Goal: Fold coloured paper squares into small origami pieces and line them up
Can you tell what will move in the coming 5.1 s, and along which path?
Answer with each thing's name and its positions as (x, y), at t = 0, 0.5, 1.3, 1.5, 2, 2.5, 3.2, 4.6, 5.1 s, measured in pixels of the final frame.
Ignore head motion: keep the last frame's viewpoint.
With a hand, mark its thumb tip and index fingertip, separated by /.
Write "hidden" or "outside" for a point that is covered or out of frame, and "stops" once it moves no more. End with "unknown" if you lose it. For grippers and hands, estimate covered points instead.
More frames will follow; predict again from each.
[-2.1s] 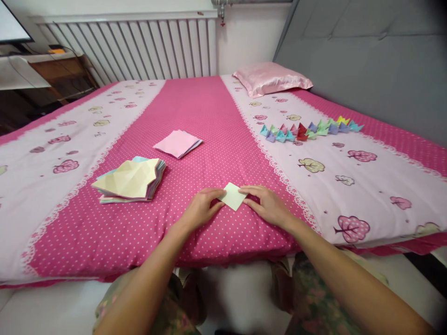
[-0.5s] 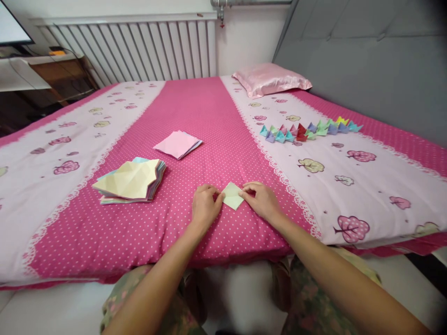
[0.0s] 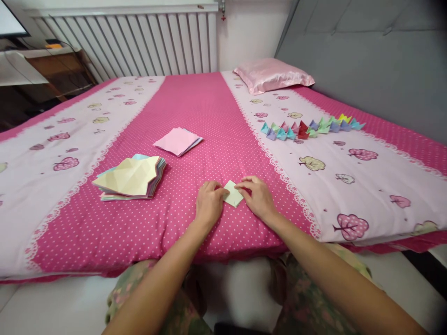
pale green folded origami paper: (233, 194) (232, 193) (228, 200) (230, 202) (234, 196) (229, 188) (234, 204) stops
left hand: (224, 191)/(227, 192) (220, 200)/(225, 199) (226, 194)/(225, 192) (228, 198)/(227, 202) (230, 198)/(228, 206) (229, 196)/(223, 187) (221, 213)/(230, 203) (225, 200)/(229, 198) (225, 212)/(233, 206)
right hand: (241, 188)/(236, 186) (245, 190)/(238, 186) (232, 193)/(231, 189) (236, 191)/(237, 185) (250, 176)/(241, 175) (241, 192)/(239, 190) (253, 211)/(240, 200) (244, 198)/(240, 195) (247, 209)/(233, 206)

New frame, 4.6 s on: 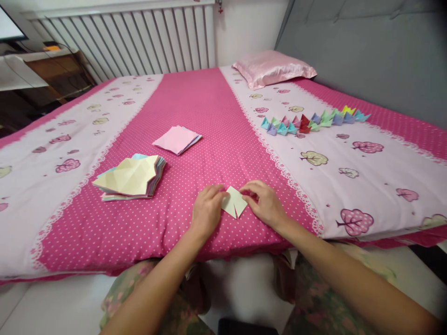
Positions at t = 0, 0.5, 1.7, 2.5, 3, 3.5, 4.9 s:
pale green folded origami paper: (234, 202) (233, 202) (229, 196) (227, 195) (227, 196) (226, 197) (222, 193)
left hand: (224, 199)/(228, 197) (225, 211)/(233, 204) (219, 208)/(224, 191) (230, 203)/(229, 201) (232, 204)/(232, 199) (234, 205)/(230, 197) (232, 202)/(229, 202)
right hand: (244, 196)/(239, 193) (247, 207)/(233, 204) (243, 196)/(234, 193) (234, 204)/(230, 190) (237, 203)/(231, 193) (237, 204)/(231, 198) (242, 196)/(237, 195)

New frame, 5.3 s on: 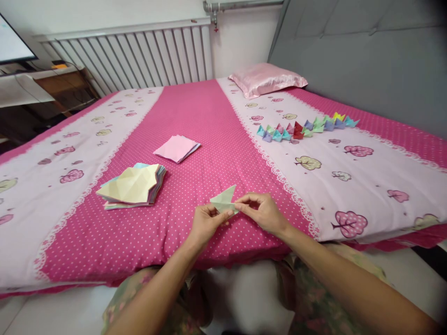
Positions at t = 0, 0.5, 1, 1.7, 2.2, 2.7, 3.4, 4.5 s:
pale green folded origami paper: (225, 200) (229, 198) (229, 199) (238, 212) (242, 215) (239, 211) (232, 212) (231, 207)
left hand: (234, 211)/(231, 212) (235, 212)/(233, 217) (238, 215)/(237, 220) (228, 207)/(227, 205) (228, 209)/(228, 211) (235, 216)/(232, 211) (231, 214)/(231, 213) (226, 209)/(227, 210)

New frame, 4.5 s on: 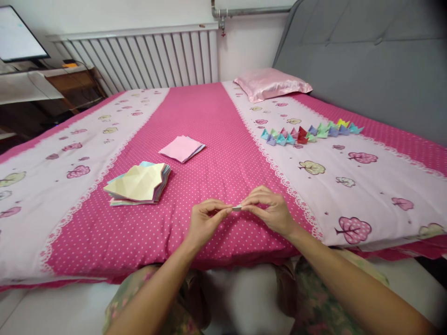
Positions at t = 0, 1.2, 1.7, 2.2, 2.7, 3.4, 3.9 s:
left hand: (232, 209)/(232, 210) (234, 213)/(238, 214) (236, 214)/(238, 209) (234, 212)/(237, 206) (224, 211)/(232, 204) (225, 212)/(232, 201) (230, 216)/(240, 201)
right hand: (243, 208)/(241, 207) (239, 211)/(237, 201) (242, 207)/(241, 207) (246, 203)/(244, 199) (245, 201)/(241, 190) (239, 206)/(233, 198) (237, 210)/(235, 200)

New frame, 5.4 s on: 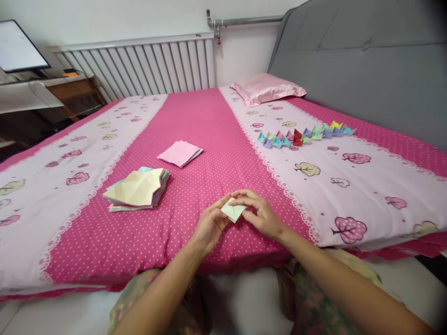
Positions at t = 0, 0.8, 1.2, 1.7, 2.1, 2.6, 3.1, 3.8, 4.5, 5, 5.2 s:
pale green folded origami paper: (233, 210) (237, 220) (238, 215) (233, 207) (235, 208) (241, 215) (238, 210) (239, 212) (240, 213) (237, 209) (235, 208)
left hand: (229, 214)/(235, 194) (241, 215)/(235, 195) (246, 220)/(243, 220) (240, 214)/(239, 216) (244, 216)/(242, 220) (249, 223)/(247, 227) (246, 218)/(244, 220) (240, 219)/(235, 200) (239, 219)/(239, 209) (237, 217)/(235, 208) (235, 215)/(232, 205)
right hand: (243, 212)/(229, 205) (235, 209)/(233, 210) (238, 203)/(238, 206) (235, 210)/(239, 211) (235, 216)/(233, 210) (235, 208)/(237, 212) (239, 199)/(233, 209) (236, 207)/(237, 211) (237, 204)/(239, 212) (238, 204)/(235, 195) (240, 208)/(233, 199)

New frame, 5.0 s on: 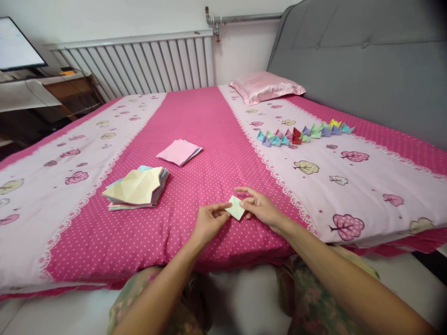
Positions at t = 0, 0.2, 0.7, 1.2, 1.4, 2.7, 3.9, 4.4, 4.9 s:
pale green folded origami paper: (235, 207) (234, 206) (234, 205) (233, 205) (234, 204) (235, 208) (238, 212) (240, 220) (232, 210)
left hand: (236, 215)/(234, 206) (234, 213)/(231, 203) (232, 210)/(229, 202) (231, 209)/(229, 202) (230, 208)/(228, 202) (232, 206)/(228, 199) (231, 209)/(235, 203) (236, 214)/(237, 209) (228, 203)/(228, 202)
right hand: (237, 203)/(234, 193) (239, 206)/(232, 197) (240, 209)/(231, 198) (239, 211)/(231, 198) (239, 213)/(231, 199) (235, 206)/(237, 209) (236, 205)/(234, 200) (234, 206)/(236, 213) (235, 205)/(233, 205)

